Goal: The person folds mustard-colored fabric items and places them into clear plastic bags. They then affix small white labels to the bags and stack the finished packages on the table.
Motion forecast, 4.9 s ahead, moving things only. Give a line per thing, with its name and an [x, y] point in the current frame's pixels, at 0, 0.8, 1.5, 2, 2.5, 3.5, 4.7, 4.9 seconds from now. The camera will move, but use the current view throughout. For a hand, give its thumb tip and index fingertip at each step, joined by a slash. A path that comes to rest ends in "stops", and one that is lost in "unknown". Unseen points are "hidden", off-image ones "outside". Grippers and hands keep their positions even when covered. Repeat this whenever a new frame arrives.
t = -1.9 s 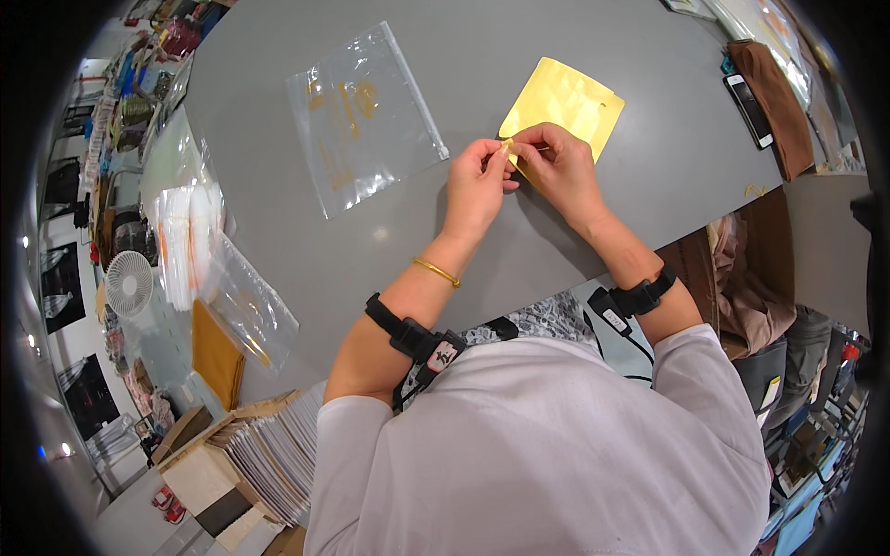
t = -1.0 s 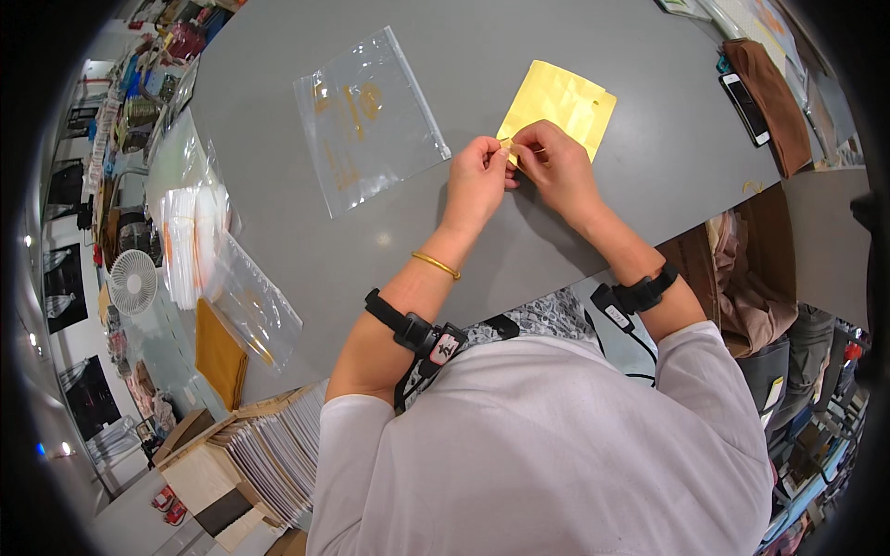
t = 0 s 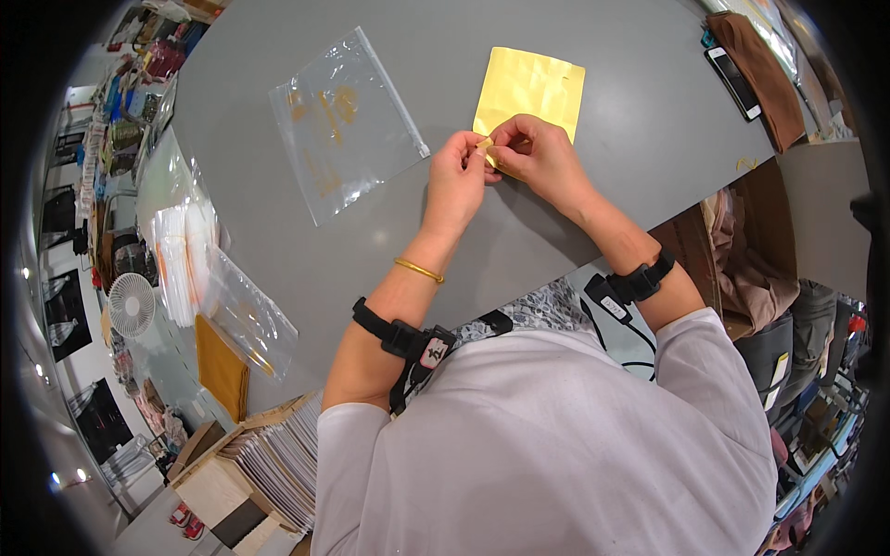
white label sheet with yellow backing: [528, 103] [527, 101] [603, 34] stops
clear plastic zipper bag: [348, 125] [348, 125] [338, 213] [335, 224] [329, 203] [293, 236] [338, 196] [312, 203]
folded mustard fabric: [221, 366] [221, 366] [221, 366] [221, 366] [221, 366] [222, 364] [436, 189] [479, 167]
small white label: hidden [488, 140] [427, 196] [422, 198] [386, 231] [324, 295] [378, 259] [297, 271]
left hand: [483, 145]/[491, 143] [486, 141]/[489, 142] [384, 245]/[375, 214] [402, 238]/[407, 208] [384, 251]/[409, 228] [239, 364]/[239, 361] [344, 252]/[335, 223] [278, 253]/[279, 225]
right hand: [494, 148]/[498, 146] [497, 140]/[502, 137] [443, 186]/[450, 182] [429, 194]/[441, 186] [425, 198]/[396, 170] [262, 319]/[272, 303] [441, 196]/[420, 142] [482, 186]/[450, 128]

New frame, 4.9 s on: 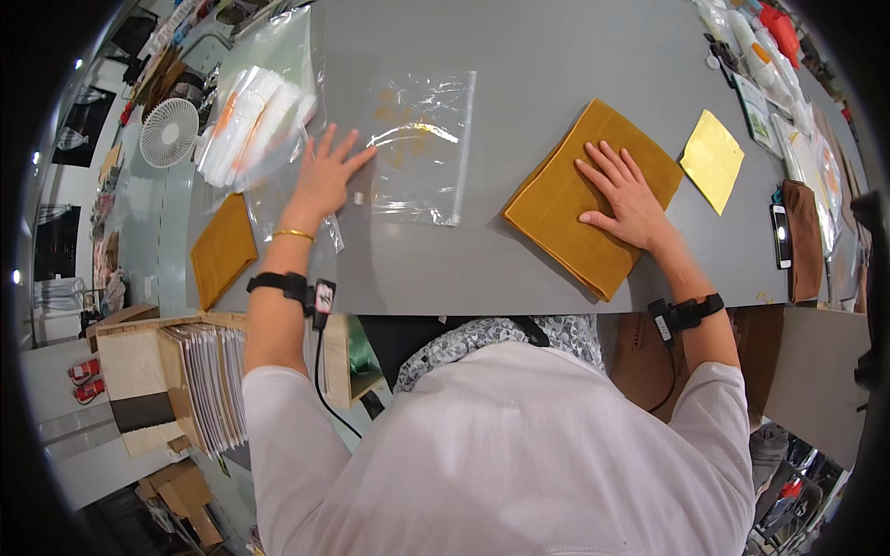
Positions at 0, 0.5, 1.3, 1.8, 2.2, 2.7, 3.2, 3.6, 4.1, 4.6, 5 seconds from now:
clear plastic zipper bag: [414, 147] [398, 147] [379, 162] [393, 160] [395, 159] [402, 141] [473, 162] [486, 138] [481, 145] [490, 126] [471, 145]
folded mustard fabric: [592, 197] [592, 201] [583, 208] [583, 208] [583, 208] [582, 212] [596, 223] [530, 212] [479, 154] [489, 126] [473, 145]
small white label: [359, 197] hidden hidden hidden hidden [339, 198] [370, 181] [398, 168] [399, 135] [417, 103] [397, 140]
left hand: [357, 170]/[373, 147] [457, 152]/[439, 142] [417, 180]/[412, 179] [426, 183]/[418, 183] [431, 185]/[418, 183] [413, 198]/[420, 175] [502, 227]/[506, 200] [461, 195]/[481, 162] [518, 288]/[526, 243] [505, 245]/[491, 193] [434, 237]/[434, 217]
right hand: [576, 216]/[577, 158] [574, 192]/[581, 139] [446, 207]/[432, 169] [465, 128]/[464, 118] [479, 134]/[471, 130] [577, 185]/[581, 140] [567, 222]/[566, 197] [492, 210]/[489, 180] [504, 208]/[485, 181] [467, 166]/[462, 137] [478, 222]/[453, 190]

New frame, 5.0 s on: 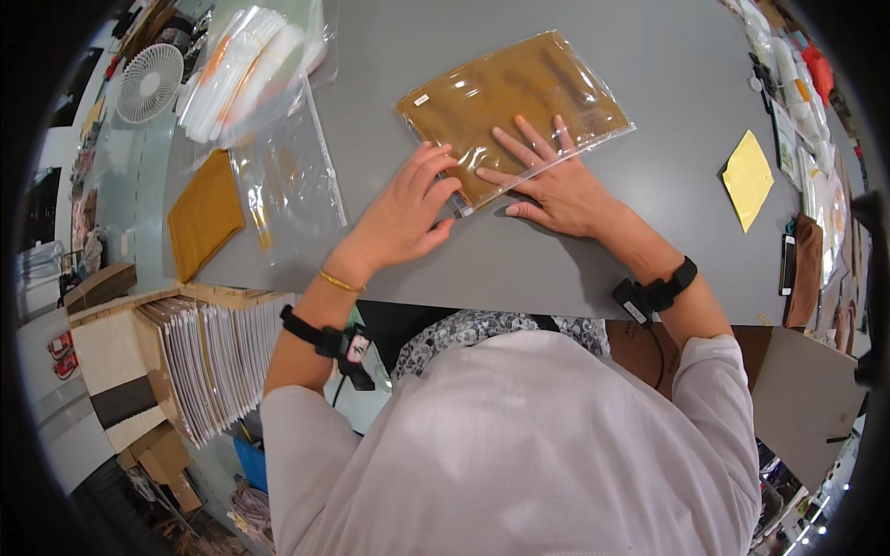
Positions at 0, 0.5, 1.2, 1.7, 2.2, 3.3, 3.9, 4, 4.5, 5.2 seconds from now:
clear plastic zipper bag: [512, 120] [499, 114] [487, 118] [492, 117] [482, 142] [424, 180] [178, 350] [176, 351] [148, 376] [148, 376]
clear plastic zipper bag: [285, 174] [285, 174] [285, 174] [285, 174] [285, 174] [285, 174] [285, 174] [285, 174] [410, 144] [397, 101]
folded mustard fabric: [512, 120] [498, 114] [485, 118] [490, 117] [481, 142] [423, 181] [179, 350] [177, 351] [148, 376] [148, 376]
folded mustard fabric: [204, 214] [204, 214] [204, 214] [204, 214] [204, 214] [204, 214] [204, 214] [204, 214] [198, 224] [375, 249]
small white label: [421, 100] [404, 106] [392, 120] [395, 122] [385, 136] hidden hidden hidden hidden hidden
left hand: [455, 217]/[460, 195] [450, 213]/[454, 204] [448, 220]/[456, 210] [451, 217]/[453, 212] [424, 247]/[423, 243] [362, 194]/[318, 168] [175, 410]/[167, 406] [172, 416]/[164, 413] [239, 236]/[229, 225] [323, 214]/[324, 206]
right hand: [504, 204]/[480, 165] [493, 201]/[470, 164] [495, 186]/[495, 122] [483, 224]/[480, 207] [614, 156]/[613, 150] [518, 112]/[506, 80] [158, 296]/[155, 279] [196, 250]/[192, 229] [405, 174]/[405, 126] [442, 180]/[427, 162]

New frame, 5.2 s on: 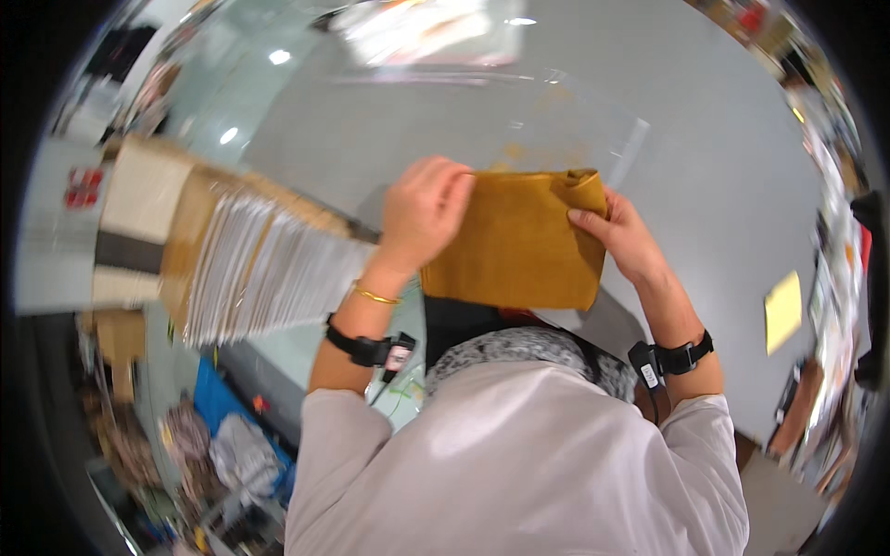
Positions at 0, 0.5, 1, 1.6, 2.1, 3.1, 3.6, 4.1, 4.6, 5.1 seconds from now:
clear plastic zipper bag: [570, 132] [539, 158] [591, 177] [560, 201] [542, 258] [620, 137] [588, 191] [596, 180] [577, 179] [577, 178]
folded mustard fabric: [515, 239] [663, 281] [681, 274] [681, 274] [681, 274] [652, 267] [656, 282] [590, 180] [570, 180] [567, 179]
left hand: [482, 187]/[482, 180] [521, 213]/[521, 187] [537, 207]/[542, 196] [507, 157]/[516, 147] [523, 195]/[538, 189] [595, 208]/[609, 181] [581, 253]/[591, 235] [579, 242]/[616, 219] [583, 309]/[589, 265] [494, 246]/[507, 231]
right hand: [576, 212]/[566, 193] [648, 266]/[672, 226] [576, 222]/[574, 201] [526, 207]/[525, 170] [587, 220]/[578, 207] [665, 264]/[689, 229] [642, 269]/[652, 243] [559, 209]/[568, 165] [577, 220]/[564, 187] [561, 280]/[541, 223]

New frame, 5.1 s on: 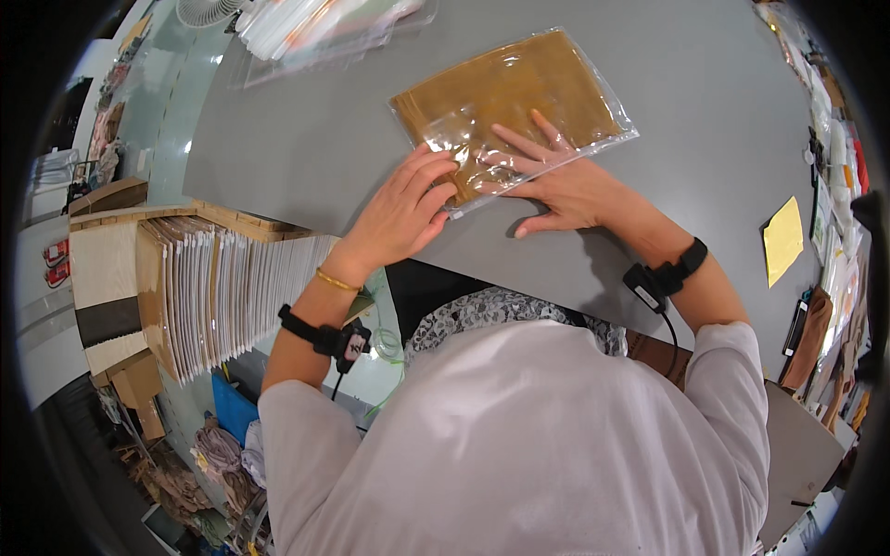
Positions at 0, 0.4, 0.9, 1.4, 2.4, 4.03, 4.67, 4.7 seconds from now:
white label sheet with yellow backing: [783, 240] [783, 240] [783, 240] [783, 240] [746, 225] [658, 261] [612, 293] [611, 293]
clear plastic zipper bag: [512, 120] [502, 123] [505, 110] [497, 135] [545, 133] stops
folded mustard fabric: [509, 120] [499, 123] [505, 110] [497, 135] [547, 133] [544, 126] stops
left hand: [439, 212]/[447, 194] [442, 219]/[454, 208] [455, 219]/[456, 216] [438, 241]/[439, 238] [579, 155]/[580, 107] [645, 201]/[642, 184] [684, 238]/[673, 243] [684, 239]/[672, 244]
right hand: [520, 235]/[485, 176] [523, 242]/[491, 170] [474, 229]/[477, 217] [614, 166]/[616, 163] [693, 259]/[723, 235] [696, 262]/[705, 240] [688, 264]/[701, 250] [687, 264]/[699, 251]

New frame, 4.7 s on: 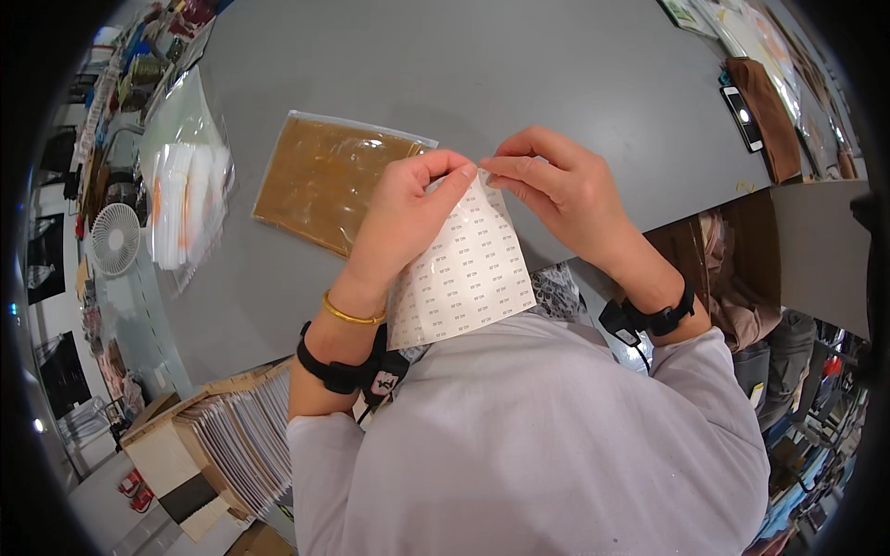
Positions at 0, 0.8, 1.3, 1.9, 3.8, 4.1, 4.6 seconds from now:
white label sheet with yellow backing: [459, 267] [487, 264] [561, 65] stops
clear plastic zipper bag: [338, 186] [338, 186] [338, 186] [338, 186] [344, 236] [352, 260] [151, 467]
folded mustard fabric: [338, 186] [338, 186] [338, 186] [338, 186] [345, 239] [352, 260] [151, 467]
small white label: hidden [508, 180] [607, 112] [499, 165] [421, 264] hidden hidden
left hand: [471, 169]/[477, 180] [501, 174]/[507, 191] [594, 125]/[591, 109] [422, 213]/[416, 178] [389, 298]/[395, 273] [340, 318]/[319, 327] [211, 491]/[198, 483]
right hand: [501, 184]/[490, 164] [523, 183]/[527, 178] [618, 109]/[606, 111] [496, 168]/[498, 168] [460, 140]/[452, 108] [358, 211]/[329, 192] [172, 431]/[162, 455]

